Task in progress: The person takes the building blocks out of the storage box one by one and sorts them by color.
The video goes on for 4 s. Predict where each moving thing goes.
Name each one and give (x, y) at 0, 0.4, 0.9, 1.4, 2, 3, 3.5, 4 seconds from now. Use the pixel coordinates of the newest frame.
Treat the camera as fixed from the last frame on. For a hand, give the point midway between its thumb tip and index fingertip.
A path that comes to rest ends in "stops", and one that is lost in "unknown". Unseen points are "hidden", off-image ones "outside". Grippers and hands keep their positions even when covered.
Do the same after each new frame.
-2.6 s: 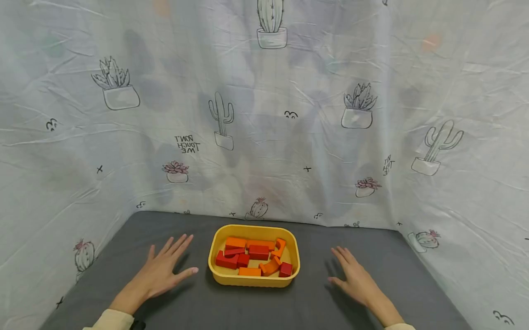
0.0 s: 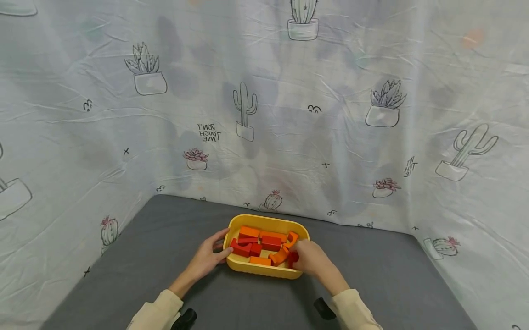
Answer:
small red cube block: (293, 258) (294, 253) (301, 245) (315, 232) (314, 231) (316, 235) stops
right hand: (291, 265) (291, 256) (297, 248) (313, 234) (312, 234) (315, 238) (318, 229) (296, 228)

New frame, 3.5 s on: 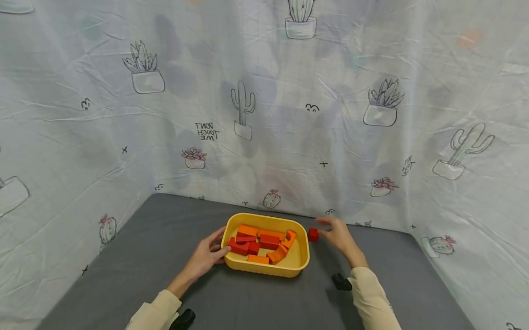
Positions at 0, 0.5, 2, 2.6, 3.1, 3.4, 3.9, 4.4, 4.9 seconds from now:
thick red rectangular block: (269, 242) (269, 242) (269, 239) (273, 233) (291, 223) (307, 218) (323, 224) (331, 232) (330, 236)
right hand: (316, 228) (293, 227) (268, 240) (272, 232) (292, 219) (311, 215) (330, 219) (337, 229) (335, 233)

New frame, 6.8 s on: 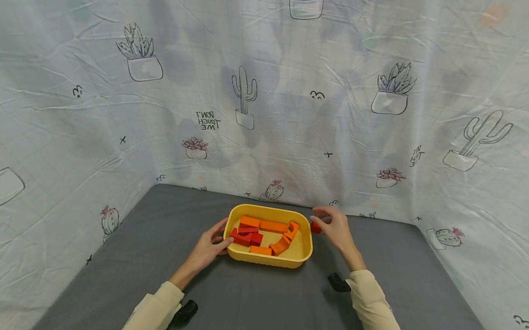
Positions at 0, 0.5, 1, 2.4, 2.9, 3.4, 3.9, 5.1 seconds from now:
small red cube block: (256, 239) (256, 239) (256, 239) (264, 227) (307, 217) (337, 218) (353, 229) (352, 231)
right hand: (310, 216) (266, 227) (255, 236) (262, 231) (306, 219) (337, 219) (352, 229) (357, 220)

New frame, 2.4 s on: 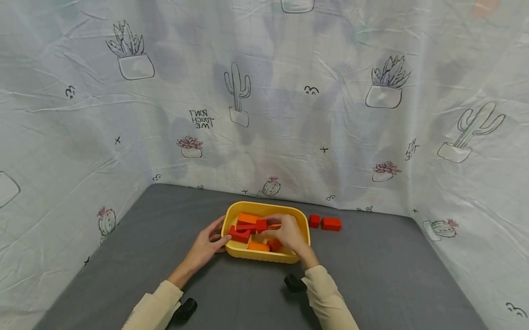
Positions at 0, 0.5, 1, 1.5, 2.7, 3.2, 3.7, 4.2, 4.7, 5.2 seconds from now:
small red cube block: (261, 225) (304, 213) (334, 214) (349, 224) stops
right hand: (259, 228) (303, 215) (334, 215) (349, 223) (354, 215) (314, 207) (261, 224) (245, 230) (249, 232) (250, 226)

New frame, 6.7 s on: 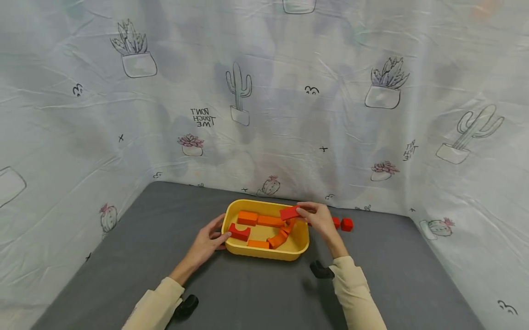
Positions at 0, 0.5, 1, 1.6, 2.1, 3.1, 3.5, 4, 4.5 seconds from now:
flat red rectangular block: (290, 213) (337, 213) (363, 223) (361, 228) stops
right hand: (294, 208) (344, 210) (372, 224) (369, 229) (368, 228) (369, 218) (350, 205) (325, 198) (302, 200)

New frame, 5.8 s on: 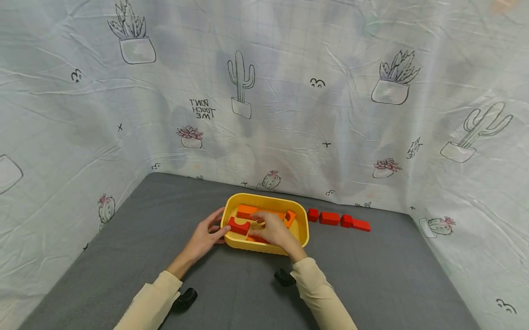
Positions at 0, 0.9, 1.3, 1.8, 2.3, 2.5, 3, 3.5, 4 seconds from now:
red arch block: (239, 226) (240, 225) (243, 220) (251, 216) (268, 210) (280, 208) (304, 205) (316, 209) (330, 211)
right hand: (245, 227) (240, 225) (244, 218) (253, 212) (275, 204) (285, 202) (310, 201) (323, 205) (339, 209)

